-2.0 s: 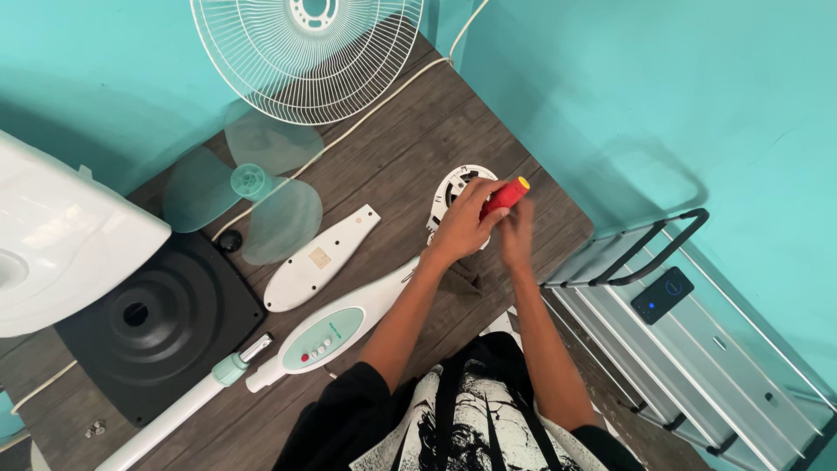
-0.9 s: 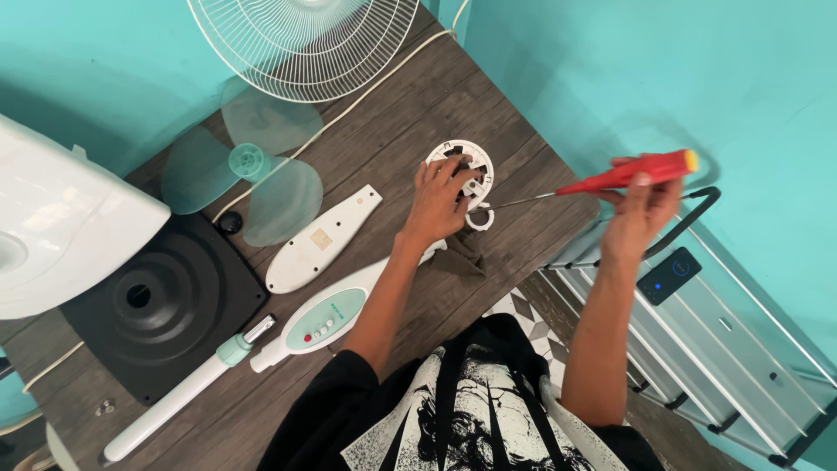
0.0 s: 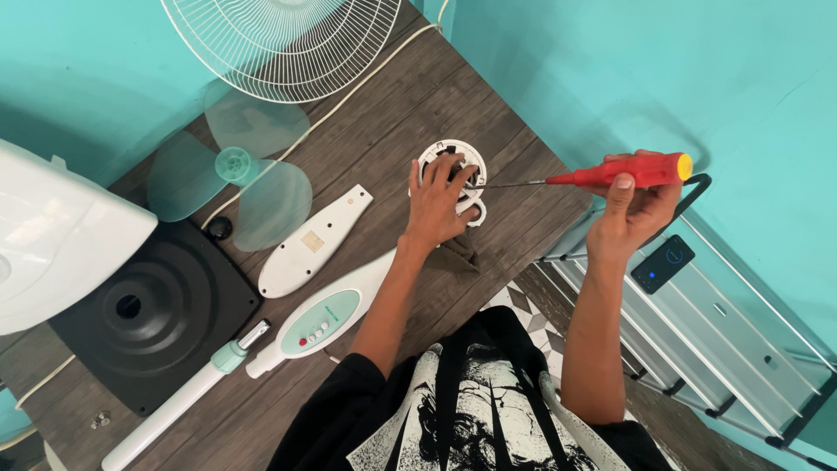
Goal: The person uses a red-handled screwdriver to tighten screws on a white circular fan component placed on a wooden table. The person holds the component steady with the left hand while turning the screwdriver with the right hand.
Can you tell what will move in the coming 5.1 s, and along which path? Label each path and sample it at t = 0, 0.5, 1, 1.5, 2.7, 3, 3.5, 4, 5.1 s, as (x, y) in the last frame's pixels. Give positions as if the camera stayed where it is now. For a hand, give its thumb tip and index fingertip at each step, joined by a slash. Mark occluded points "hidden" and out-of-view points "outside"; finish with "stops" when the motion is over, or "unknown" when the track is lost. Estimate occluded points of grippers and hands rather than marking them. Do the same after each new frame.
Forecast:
red-handled screwdriver with yellow cap: (609, 174) (597, 176) (579, 195) (581, 207) (573, 201) (553, 190) (538, 170) (535, 182) (545, 165)
left hand: (475, 215)/(475, 170) (473, 216)/(483, 181) (479, 212)/(487, 179) (476, 202)/(478, 175) (478, 198)/(472, 180) (479, 199)/(474, 178) (474, 202)/(471, 164) (475, 213)/(479, 180) (470, 212)/(474, 178)
right hand: (629, 175)/(643, 156) (603, 174)/(626, 156) (579, 206)/(597, 174) (587, 224)/(605, 186) (560, 196)/(590, 185) (526, 183)/(569, 181) (515, 166)/(552, 154) (518, 178)/(534, 163) (510, 145)/(532, 157)

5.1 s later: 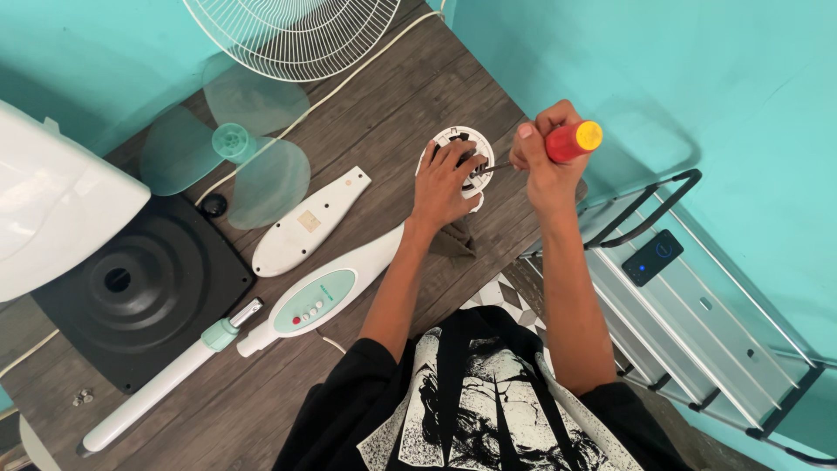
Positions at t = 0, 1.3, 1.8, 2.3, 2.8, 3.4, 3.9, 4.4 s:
red-handled screwdriver with yellow cap: (558, 145) (540, 157) (544, 179) (563, 158) (546, 155) (532, 174) (544, 168) (557, 186)
right hand: (525, 124)/(546, 137) (497, 158)/(543, 126) (536, 159)/(556, 157) (552, 127)/(573, 138) (508, 138)/(562, 135) (511, 169)/(541, 137) (519, 165)/(580, 142) (544, 167)/(575, 154)

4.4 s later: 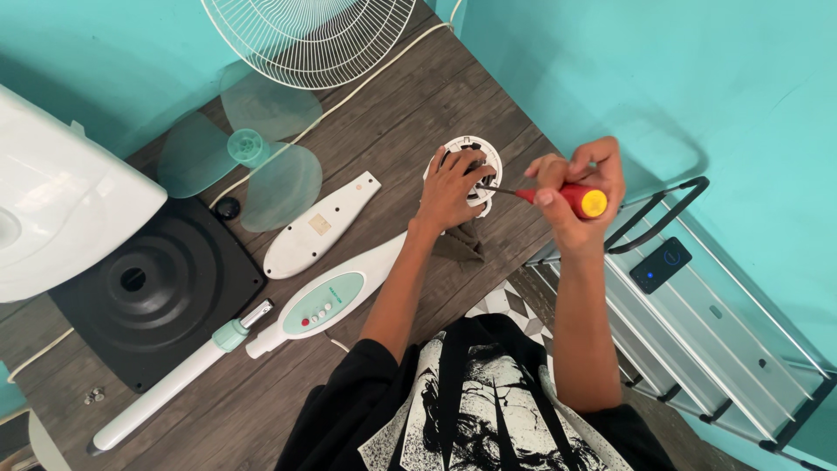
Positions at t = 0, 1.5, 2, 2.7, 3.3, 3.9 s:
right hand: (547, 179)/(578, 167) (541, 183)/(566, 171) (561, 184)/(590, 166) (547, 191)/(596, 179) (558, 199)/(559, 188) (561, 188)/(589, 159)

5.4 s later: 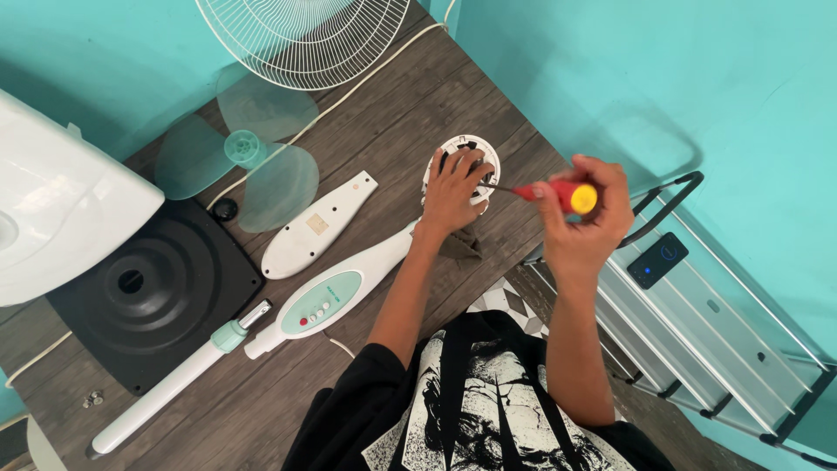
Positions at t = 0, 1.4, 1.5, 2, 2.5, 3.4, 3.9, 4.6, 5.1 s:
red-handled screwdriver with yellow cap: (549, 195) (542, 204) (548, 202) (553, 212) (550, 196) (529, 216) (555, 211) (555, 209) (554, 188)
right hand: (540, 180)/(572, 165) (531, 184)/(548, 172) (528, 182)/(556, 168) (539, 189)/(542, 181) (544, 196)/(568, 156) (506, 193)/(523, 174) (539, 183)/(570, 153) (546, 187)/(582, 148) (546, 193)/(587, 159)

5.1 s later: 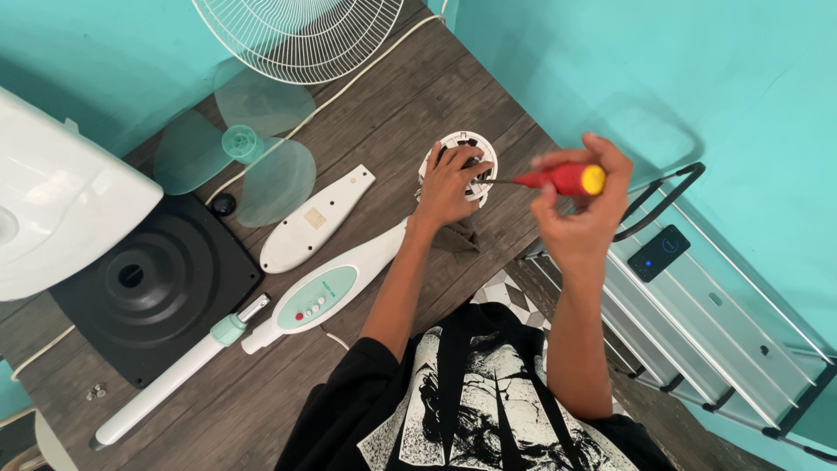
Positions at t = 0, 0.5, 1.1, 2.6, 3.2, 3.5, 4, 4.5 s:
red-handled screwdriver with yellow cap: (555, 181) (552, 193) (554, 188) (550, 207) (549, 211) (540, 187) (535, 213) (545, 190)
right hand: (546, 185)/(588, 150) (545, 170)/(588, 159) (548, 165)/(583, 149) (534, 183)/(562, 167) (542, 189)/(556, 172) (531, 190)/(567, 158) (515, 195)/(542, 173) (536, 193)/(556, 164)

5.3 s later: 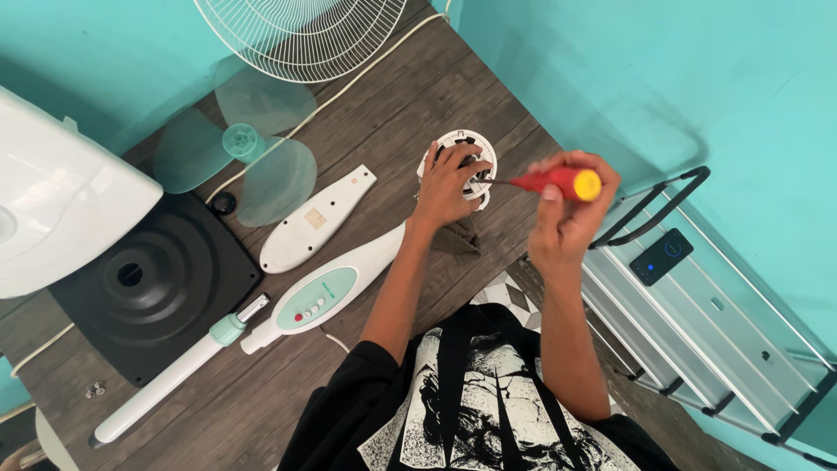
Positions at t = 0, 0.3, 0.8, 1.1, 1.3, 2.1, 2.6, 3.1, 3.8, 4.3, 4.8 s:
red-handled screwdriver with yellow cap: (549, 183) (555, 207) (562, 179) (559, 207) (559, 201) (558, 174) (573, 200) (580, 200) (585, 200) (586, 203) (565, 199)
left hand: (475, 201)/(488, 171) (473, 201)/(487, 169) (470, 197)/(479, 160) (469, 196)/(476, 156) (469, 195)/(478, 157) (472, 198)/(485, 162) (477, 203)/(472, 165) (472, 198)/(455, 141) (483, 201)/(486, 150) stops
right hand: (542, 180)/(575, 158) (553, 180)/(562, 174) (562, 178)/(601, 149) (565, 181)/(576, 171) (552, 173)/(583, 165) (548, 170)/(624, 136) (583, 174)/(601, 173) (601, 178)/(634, 164) (638, 171)/(639, 189) (644, 179)/(642, 197) (573, 174)/(625, 178)

